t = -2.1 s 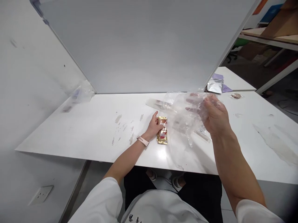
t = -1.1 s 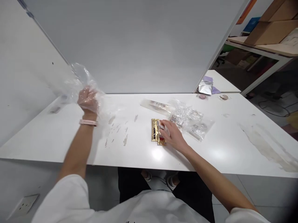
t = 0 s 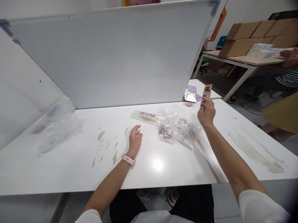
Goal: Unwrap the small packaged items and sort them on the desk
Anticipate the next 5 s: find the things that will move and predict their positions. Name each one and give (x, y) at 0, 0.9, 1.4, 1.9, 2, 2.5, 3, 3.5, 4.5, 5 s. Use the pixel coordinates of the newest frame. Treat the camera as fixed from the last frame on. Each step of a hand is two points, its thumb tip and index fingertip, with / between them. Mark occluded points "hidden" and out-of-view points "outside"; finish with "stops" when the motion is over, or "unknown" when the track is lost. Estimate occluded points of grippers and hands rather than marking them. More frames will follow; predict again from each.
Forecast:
gold and red sachets: (206, 96) (195, 112) stops
crinkled clear plastic wrapper: (166, 131) (161, 128) (149, 140) (158, 149) (157, 147) (158, 152) (154, 156) (143, 166) (150, 158) (158, 162)
small wrapped brown snacks: (166, 131) (156, 138) (150, 142) (152, 138) (151, 137) (150, 139) (147, 143) (154, 144) (160, 142) (162, 142)
left hand: (142, 134)/(140, 126) (143, 129)/(147, 129) (132, 125)/(142, 127) (147, 138)/(149, 131) (145, 138)/(148, 134) (144, 137)/(146, 132) (144, 137)/(146, 131) (141, 134)/(141, 128) (135, 133)/(134, 129) (160, 165)/(159, 136)
right hand: (202, 108)/(201, 99) (155, 132)/(153, 131) (154, 148)/(154, 135) (153, 141)/(151, 138) (155, 140)/(153, 138) (162, 138)/(163, 133) (163, 142)/(163, 141) (162, 148)/(161, 148) (162, 147)/(162, 140) (158, 143)/(156, 139)

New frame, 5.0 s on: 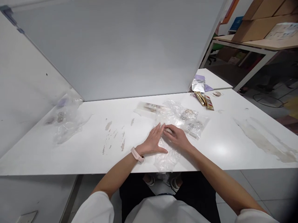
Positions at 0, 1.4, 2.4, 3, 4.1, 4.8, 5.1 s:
crinkled clear plastic wrapper: (165, 149) hidden (58, 123) stops
small wrapped brown snacks: (169, 131) (208, 96) stops
flat clear plastic bag: (150, 108) (150, 108) (157, 131) (147, 132) (144, 130) (147, 133) (147, 132)
gold and red sachets: (153, 108) (153, 108) (161, 124) (159, 128) (158, 128) (157, 129) (154, 125)
right hand: (165, 132)/(163, 129) (181, 97)/(181, 91) (162, 118)/(159, 122) (160, 120)/(156, 122) (157, 128)/(158, 115) (158, 128)/(158, 119) (161, 124)/(165, 112)

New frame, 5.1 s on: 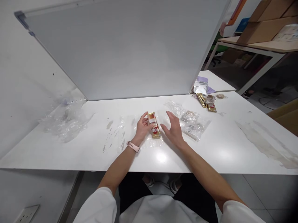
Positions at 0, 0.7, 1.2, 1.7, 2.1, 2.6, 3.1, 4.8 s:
flat clear plastic bag: (147, 133) (147, 133) (149, 130) (136, 130) (100, 137) (71, 121) (77, 128) (77, 128)
gold and red sachets: (154, 126) (186, 115) (213, 108) (212, 116) stops
clear zip bag: (195, 129) (195, 129) (195, 129) (195, 129) (195, 129) (195, 129) (195, 129) (163, 135)
pair of wrapped round snacks: (195, 128) (195, 128) (195, 128) (195, 128) (195, 128) (195, 128) (195, 128) (164, 131)
left hand: (156, 124)/(148, 112) (162, 130)/(158, 116) (165, 138)/(162, 126) (153, 143)/(155, 132) (104, 142)/(112, 136) (70, 128)/(76, 126) (88, 99)/(83, 93) (160, 134)/(162, 125)
right hand: (161, 124)/(166, 113) (184, 110)/(181, 109) (211, 106)/(214, 102) (155, 139)/(153, 127) (114, 141)/(111, 134) (82, 142)/(83, 135) (109, 141)/(103, 132) (164, 140)/(163, 135)

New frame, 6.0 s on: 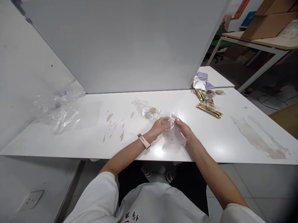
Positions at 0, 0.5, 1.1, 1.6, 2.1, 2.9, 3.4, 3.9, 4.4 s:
clear zip bag: (174, 132) (172, 132) (172, 136) (175, 138) (177, 134) (179, 133) (178, 135) (178, 126) (173, 123)
pair of wrapped round snacks: (172, 130) (170, 130) (171, 135) (175, 137) (178, 133) (182, 131) (181, 133) (178, 124) (165, 124)
left hand: (172, 126)/(169, 118) (155, 133)/(161, 124) (168, 125)/(167, 123) (170, 122)/(166, 121) (167, 121)/(166, 118) (159, 125)/(169, 121) (169, 132)/(175, 124) (167, 124)/(170, 120) (160, 118)/(166, 118)
right hand: (175, 118)/(170, 116) (173, 122)/(174, 117) (170, 124)/(170, 116) (172, 133)/(172, 119) (184, 133)/(179, 127) (194, 130)/(189, 127) (191, 128)/(189, 126) (200, 112)/(201, 105) (184, 107)/(181, 104)

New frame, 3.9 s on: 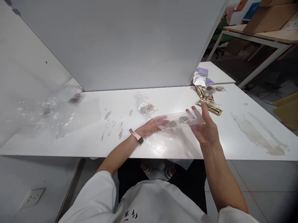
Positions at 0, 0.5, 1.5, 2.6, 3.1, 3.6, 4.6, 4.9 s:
clear zip bag: (177, 124) (166, 119) hidden (85, 124) (50, 113) (46, 113) stops
pair of wrapped round snacks: (177, 121) (164, 122) (167, 127) hidden hidden hidden (197, 106) (197, 106)
crinkled clear plastic wrapper: (145, 105) (145, 105) (145, 105) (145, 105) (145, 105) (145, 105) (150, 120) (159, 114)
pair of wrapped round snacks: (148, 108) (148, 108) (148, 108) (148, 108) (148, 108) (148, 108) (155, 123) (163, 118)
left hand: (166, 121)/(169, 117) (159, 115)/(164, 115) (169, 134)/(169, 114) (83, 130)/(91, 122) (62, 124)/(64, 118) (71, 112)/(62, 105) (146, 107)/(138, 110) (142, 103)/(144, 103)
right hand: (200, 109)/(200, 102) (184, 104)/(180, 100) unknown

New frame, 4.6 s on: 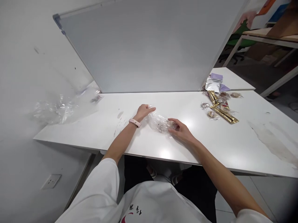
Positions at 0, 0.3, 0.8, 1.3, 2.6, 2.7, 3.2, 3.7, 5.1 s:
crinkled clear plastic wrapper: (159, 121) (168, 117) (166, 119) (175, 118) (168, 128) (167, 129) (169, 129) (169, 129) (157, 128)
pair of wrapped round snacks: (164, 125) (172, 121) (169, 121) (177, 117) (160, 120) (158, 119) (155, 120) (155, 120) (154, 115)
left hand: (156, 109)/(148, 111) (153, 104)/(155, 104) (172, 123)/(168, 115) (155, 129)/(159, 122) (160, 127)/(160, 123) (158, 124)/(159, 123) (148, 121)/(148, 119) (138, 118)/(140, 114) (153, 122)/(157, 116)
right hand: (168, 129)/(168, 120) (175, 122)/(175, 119) (173, 124)/(171, 119) (180, 120)/(179, 120) (175, 131)/(173, 123) (176, 130)/(174, 123) (187, 125)/(185, 118) (189, 125)/(187, 119) (162, 128)/(160, 128)

